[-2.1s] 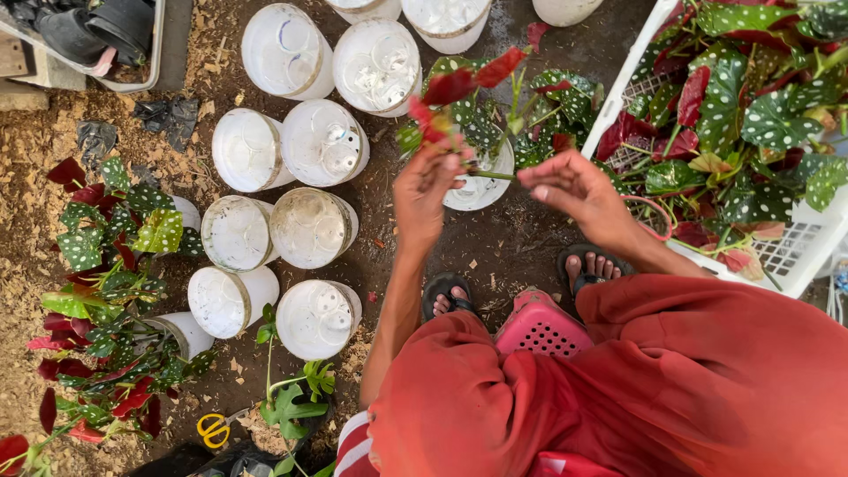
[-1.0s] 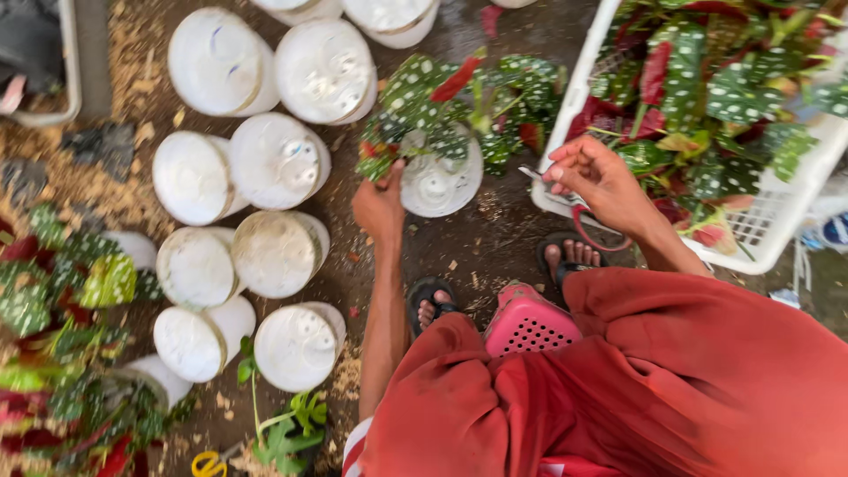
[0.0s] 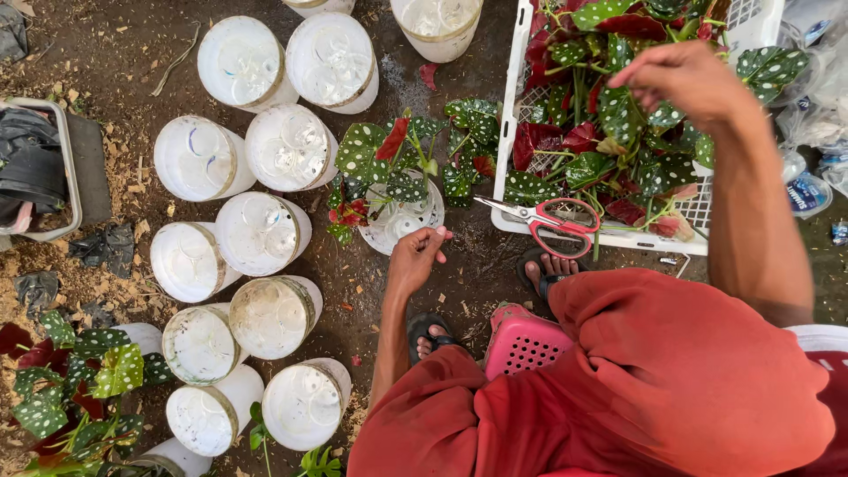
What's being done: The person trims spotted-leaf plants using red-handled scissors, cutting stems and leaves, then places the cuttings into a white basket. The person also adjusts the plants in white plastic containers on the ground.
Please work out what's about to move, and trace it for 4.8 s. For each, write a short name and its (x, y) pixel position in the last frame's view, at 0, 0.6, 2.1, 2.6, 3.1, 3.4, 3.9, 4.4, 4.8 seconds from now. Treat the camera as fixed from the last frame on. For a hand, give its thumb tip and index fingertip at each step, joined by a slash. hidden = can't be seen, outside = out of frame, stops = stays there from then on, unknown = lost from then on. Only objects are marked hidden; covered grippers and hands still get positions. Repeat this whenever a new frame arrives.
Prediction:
spotted cutting with dark green leaves: hidden (672, 63) (440, 153) (426, 178) stops
left hand: (442, 229)/(449, 236) (476, 210)/(482, 201) (382, 219)/(391, 193) (392, 230)/(352, 205) (398, 234)/(371, 208) (416, 237)/(378, 203) (425, 245)/(372, 203) (407, 250)/(360, 212) (389, 242)/(349, 211)
right hand: (632, 79)/(618, 80) (647, 147)/(660, 138) (428, 185)/(426, 180) (411, 201)/(411, 198) (495, 241)/(486, 245) (537, 153)/(535, 151) (714, 12)/outside (735, 8)/(751, 0) outside

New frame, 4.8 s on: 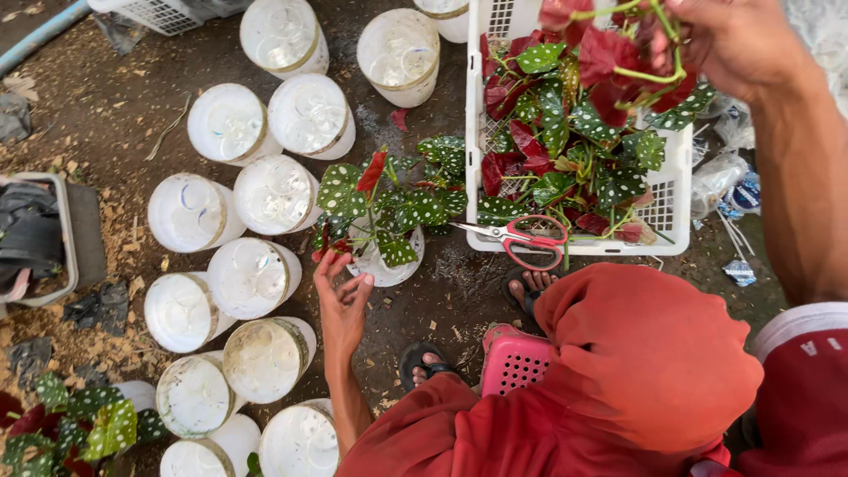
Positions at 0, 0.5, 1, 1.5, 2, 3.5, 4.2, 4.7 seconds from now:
red-handled scissors: (518, 238) (518, 238) (518, 238) (516, 240) (514, 241) (545, 221) (511, 240) (494, 249)
branched cutting with red-backed spotted leaves: (629, 60) (448, 160) (519, 186) (469, 180) (401, 114) (475, 154) (424, 183) (344, 238)
left hand: (369, 278)/(330, 252) (371, 213)/(385, 205) (327, 162)/(390, 136) (438, 173)/(451, 157) (420, 147)/(420, 141) (499, 176)/(495, 169) (475, 197)/(462, 189) (388, 234)/(402, 226)
right hand: (669, 4)/(666, 22) (502, 184)/(471, 182) (506, 240)/(470, 239) (523, 221)/(478, 224) (547, 259)/(546, 239) (543, 233)/(543, 241) (520, 256)/(525, 231) (510, 258)/(513, 233)

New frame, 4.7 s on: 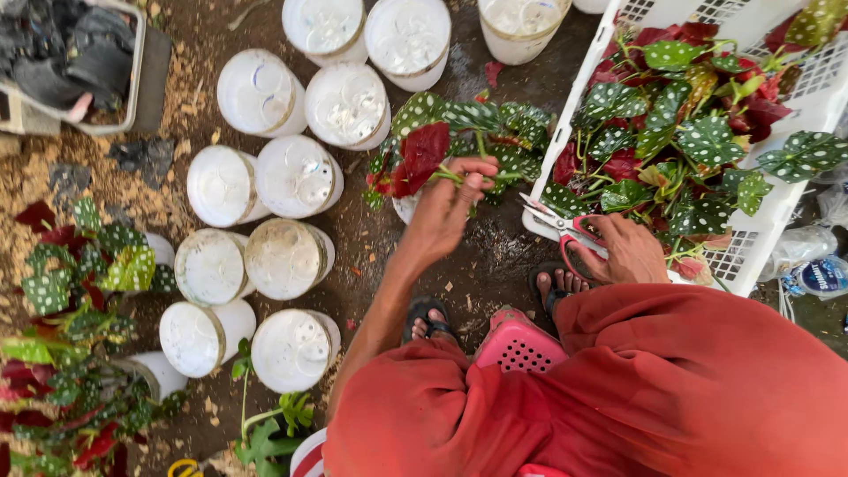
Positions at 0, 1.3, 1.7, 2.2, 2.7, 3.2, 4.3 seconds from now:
red-handled scissors: (567, 229) (590, 226) stops
branched cutting with red-backed spotted leaves: (431, 162) (262, 214) (256, 202) (320, 188) (341, 184) (351, 167) (343, 179)
left hand: (478, 172)/(490, 171) (378, 223)/(357, 201) (384, 221)/(370, 200) (377, 205)/(376, 187) (388, 200)/(388, 177) (391, 182)/(386, 167) (389, 204)/(364, 165)
right hand: (575, 246)/(588, 222) (367, 243)/(370, 144) (364, 227)/(344, 153) (384, 168)/(394, 127) (395, 195)/(405, 163) (412, 177)/(430, 154) (402, 204)/(415, 162)

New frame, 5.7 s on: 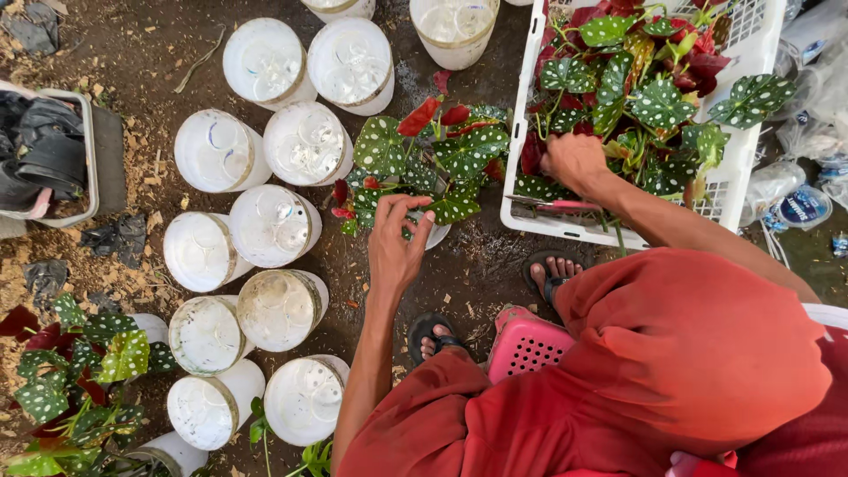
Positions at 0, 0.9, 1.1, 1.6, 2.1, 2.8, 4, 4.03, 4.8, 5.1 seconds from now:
red-handled scissors: (563, 205) (563, 205) (564, 198) (583, 178) (639, 184) (565, 239) (578, 221) (578, 221) (555, 211) (525, 229)
spotted cutting with bent green stem: hidden (509, 107) (495, 110) (483, 122) (474, 121) (483, 127) (495, 131) (496, 131) (453, 145) (417, 163)
left hand: (431, 214)/(428, 203) (516, 147)/(510, 127) (506, 151)/(500, 135) (489, 163)/(487, 151) (481, 165)/(477, 148) (489, 171)/(486, 153) (507, 174)/(503, 155) (509, 174)/(505, 156) (463, 194)/(459, 181) (431, 209)/(427, 192)
right hand: (547, 152)/(559, 158) (595, 175)/(597, 160) (584, 210)/(581, 188) (603, 186)/(611, 194) (671, 196)/(664, 192) (581, 250)/(586, 244) (585, 246)/(599, 235) (586, 245)/(601, 236) (561, 230)/(577, 220) (527, 260)/(538, 232)

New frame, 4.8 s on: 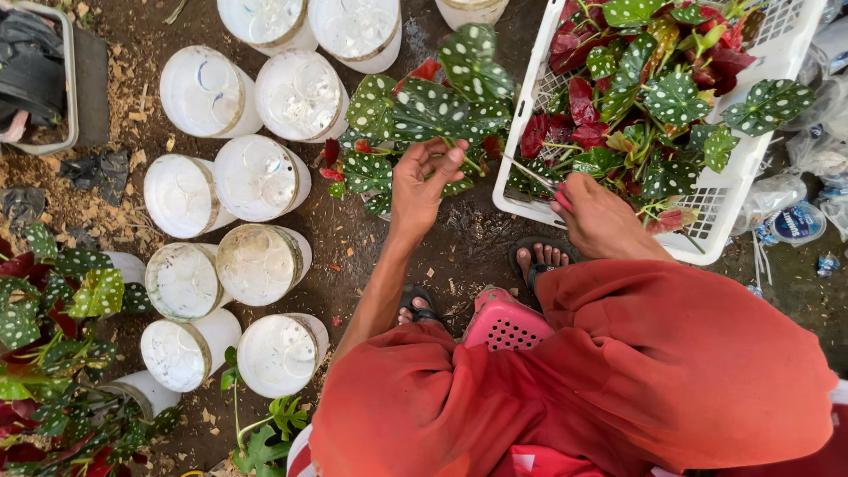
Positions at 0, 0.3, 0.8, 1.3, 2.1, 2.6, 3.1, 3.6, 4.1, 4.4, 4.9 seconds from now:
red-handled scissors: (551, 189) (516, 206) (482, 284) (470, 284) (477, 286) stops
spotted cutting with bent green stem: (453, 106) (414, 120) (371, 138) (370, 153) (426, 162) (427, 185) (425, 164) (437, 170) (449, 166) (454, 172) (461, 170)
left hand: (457, 158)/(456, 145) (423, 171)/(422, 153) (387, 173)/(384, 154) (396, 182)/(396, 164) (423, 201)/(409, 187) (433, 219)/(431, 205) (442, 214)/(437, 195) (443, 201)/(441, 189) (449, 199)/(445, 188) (457, 206)/(455, 193) (455, 211)/(453, 195)
right hand: (553, 209)/(571, 200) (515, 236)/(530, 209) (492, 308)/(500, 282) (488, 302)/(499, 290) (460, 216)/(453, 208) (435, 205)/(443, 201) (461, 194)/(488, 179) (474, 187)/(487, 166) (492, 180)/(490, 158) (501, 181)/(503, 172) (523, 150)/(499, 174)

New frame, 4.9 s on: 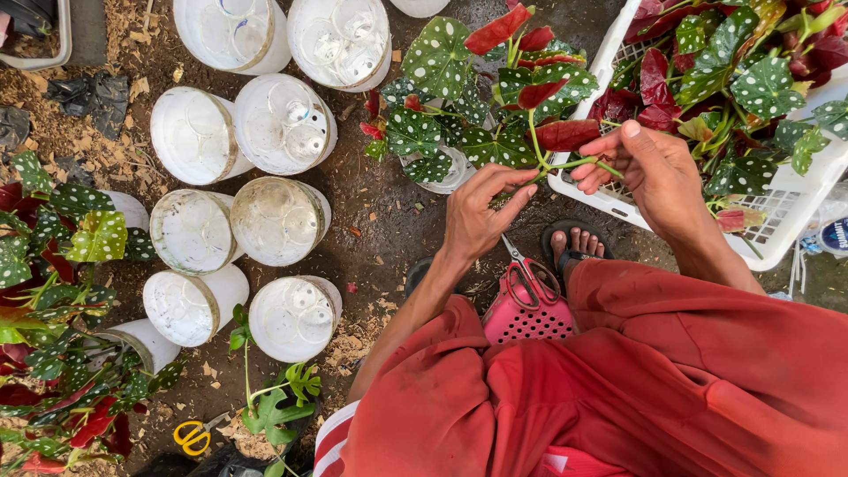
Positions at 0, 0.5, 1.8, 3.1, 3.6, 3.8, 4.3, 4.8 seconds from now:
red-handled scissors: (522, 272) (522, 272) (522, 272) (522, 272) (522, 272) (522, 272) (522, 272) (535, 259)
spotted cutting with bent green stem: (547, 142) (556, 158) (539, 169) (530, 178) (541, 153) (549, 145) (525, 145) (470, 124)
left hand: (533, 190)/(533, 171) (530, 201)/(532, 188) (514, 182)/(483, 139) (521, 177)/(512, 147) (505, 166)/(501, 145) (512, 171)/(492, 144) (505, 168)/(503, 155) (458, 160)/(455, 142)
right hand: (632, 126)/(589, 151) (599, 157)/(588, 158) (573, 201)/(561, 202) (562, 213)/(547, 220) (556, 205)/(546, 195) (551, 195)/(545, 182) (534, 198)/(532, 179) (540, 262)/(545, 252)

